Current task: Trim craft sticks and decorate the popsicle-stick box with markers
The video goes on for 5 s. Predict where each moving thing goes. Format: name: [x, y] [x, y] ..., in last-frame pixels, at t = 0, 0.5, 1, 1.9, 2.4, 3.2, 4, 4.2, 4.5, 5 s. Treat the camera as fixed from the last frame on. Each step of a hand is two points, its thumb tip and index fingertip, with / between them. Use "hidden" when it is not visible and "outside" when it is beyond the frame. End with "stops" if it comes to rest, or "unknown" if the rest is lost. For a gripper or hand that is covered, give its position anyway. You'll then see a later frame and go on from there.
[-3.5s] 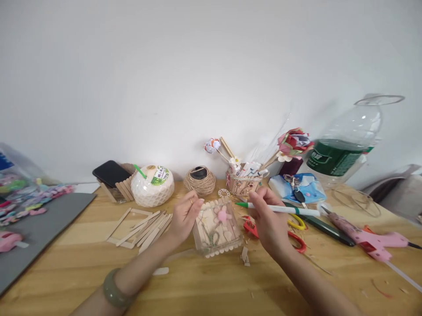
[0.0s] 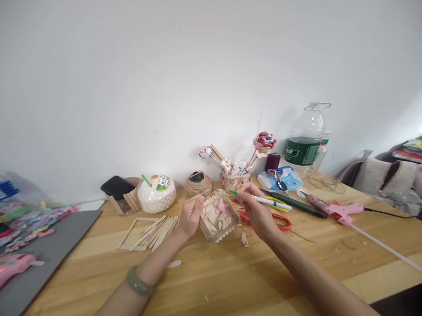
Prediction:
popsicle-stick box with pink pom-pom: [218, 217] [215, 216] [215, 218] [213, 219] [214, 219] [201, 209] [212, 188] stops
white marker with green tip: [260, 199] [241, 201] [237, 202] [236, 204] [238, 203] [231, 205] [238, 201] stops
right hand: [237, 191]/[241, 197] [222, 206]/[223, 188] [217, 207]/[219, 188] [215, 207]/[216, 194] [221, 208]/[220, 190] [221, 203]/[220, 199] [220, 203]/[232, 191] [222, 202]/[232, 191] stops

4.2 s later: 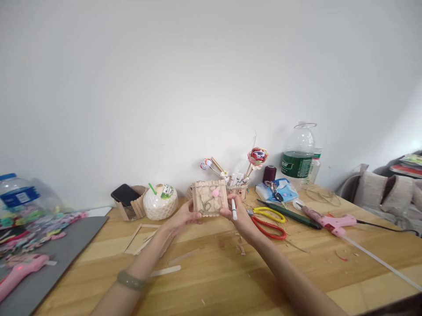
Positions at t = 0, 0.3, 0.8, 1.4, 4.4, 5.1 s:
popsicle-stick box with pink pom-pom: [210, 198] [210, 199] [212, 198] [204, 190] [212, 214] [212, 214]
white marker with green tip: [234, 209] [233, 209] [234, 207] [236, 207] [265, 200] [262, 202]
left hand: [203, 215]/[206, 200] [208, 214]/[206, 199] [213, 214]/[205, 197] [205, 202]/[198, 193] [194, 216]/[194, 209] [226, 188]/[229, 188]
right hand: [218, 209]/[228, 200] [218, 207]/[228, 200] [219, 207]/[229, 199] [224, 202]/[229, 201] [249, 194]/[249, 197] [248, 199]/[248, 204]

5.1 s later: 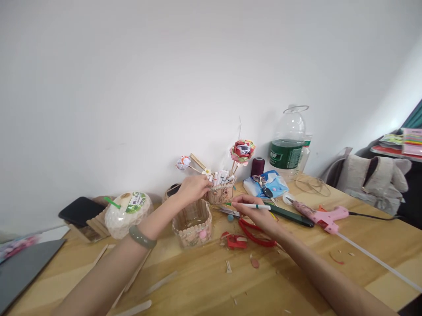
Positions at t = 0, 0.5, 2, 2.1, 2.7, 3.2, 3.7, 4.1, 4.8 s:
white marker with green tip: [249, 205] [251, 202] [237, 211] [236, 211] stops
right hand: [232, 203]/[233, 208] [232, 198]/[233, 201] [222, 201]/[226, 205] [221, 201]/[225, 205] [220, 201]/[224, 205] [221, 201]/[224, 206] [221, 202]/[224, 206] [221, 204]/[225, 209] [221, 206]/[225, 210]

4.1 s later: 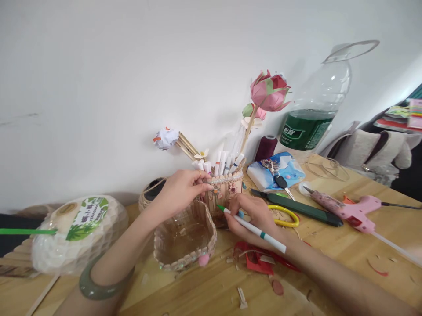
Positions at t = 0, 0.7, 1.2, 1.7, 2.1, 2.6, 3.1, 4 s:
white marker with green tip: [252, 228] [251, 227] [256, 231] [266, 222] [263, 219] [263, 223] [262, 225] [260, 227]
right hand: [227, 211]/[235, 220] [228, 213]/[235, 221] [232, 215]/[240, 222] [241, 204]/[250, 214] [241, 203]/[248, 211] [239, 206]/[246, 214] [237, 210]/[244, 219] [237, 212]/[244, 220]

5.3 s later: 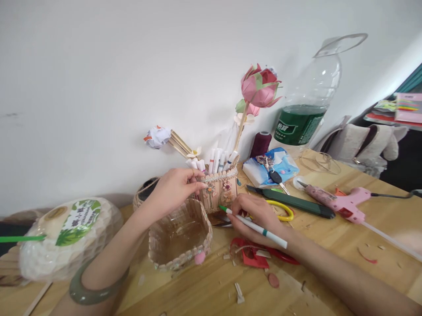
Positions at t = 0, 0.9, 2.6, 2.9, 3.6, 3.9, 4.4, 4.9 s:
white marker with green tip: [254, 226] [259, 224] [286, 215] [277, 210] [292, 195] [310, 194] [343, 217] hidden
stick basket holding paper flowers and markers: [219, 189] [219, 189] [211, 185] [211, 184] [216, 180] [221, 184] [217, 186] [217, 186]
left hand: [206, 183]/[206, 181] [206, 183]/[205, 182] [195, 186]/[197, 187] [196, 188]/[194, 189] [211, 181]/[208, 184] [208, 185]/[207, 183] outside/[179, 308] unknown
right hand: [233, 214]/[238, 221] [234, 208]/[242, 218] [248, 196]/[255, 204] [248, 196]/[258, 204] [267, 188]/[279, 193] [277, 189]/[291, 195] [312, 214]/[307, 213] unknown

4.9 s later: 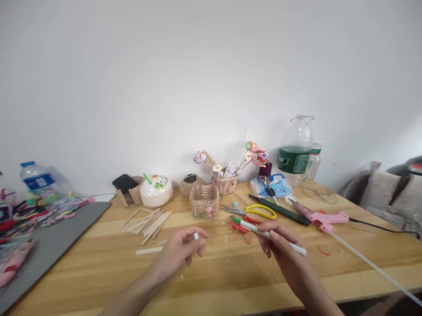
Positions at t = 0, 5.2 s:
left hand: [208, 239]/[205, 241] [193, 224]/[195, 197]
right hand: [266, 230]/[260, 234] [247, 199]/[247, 195]

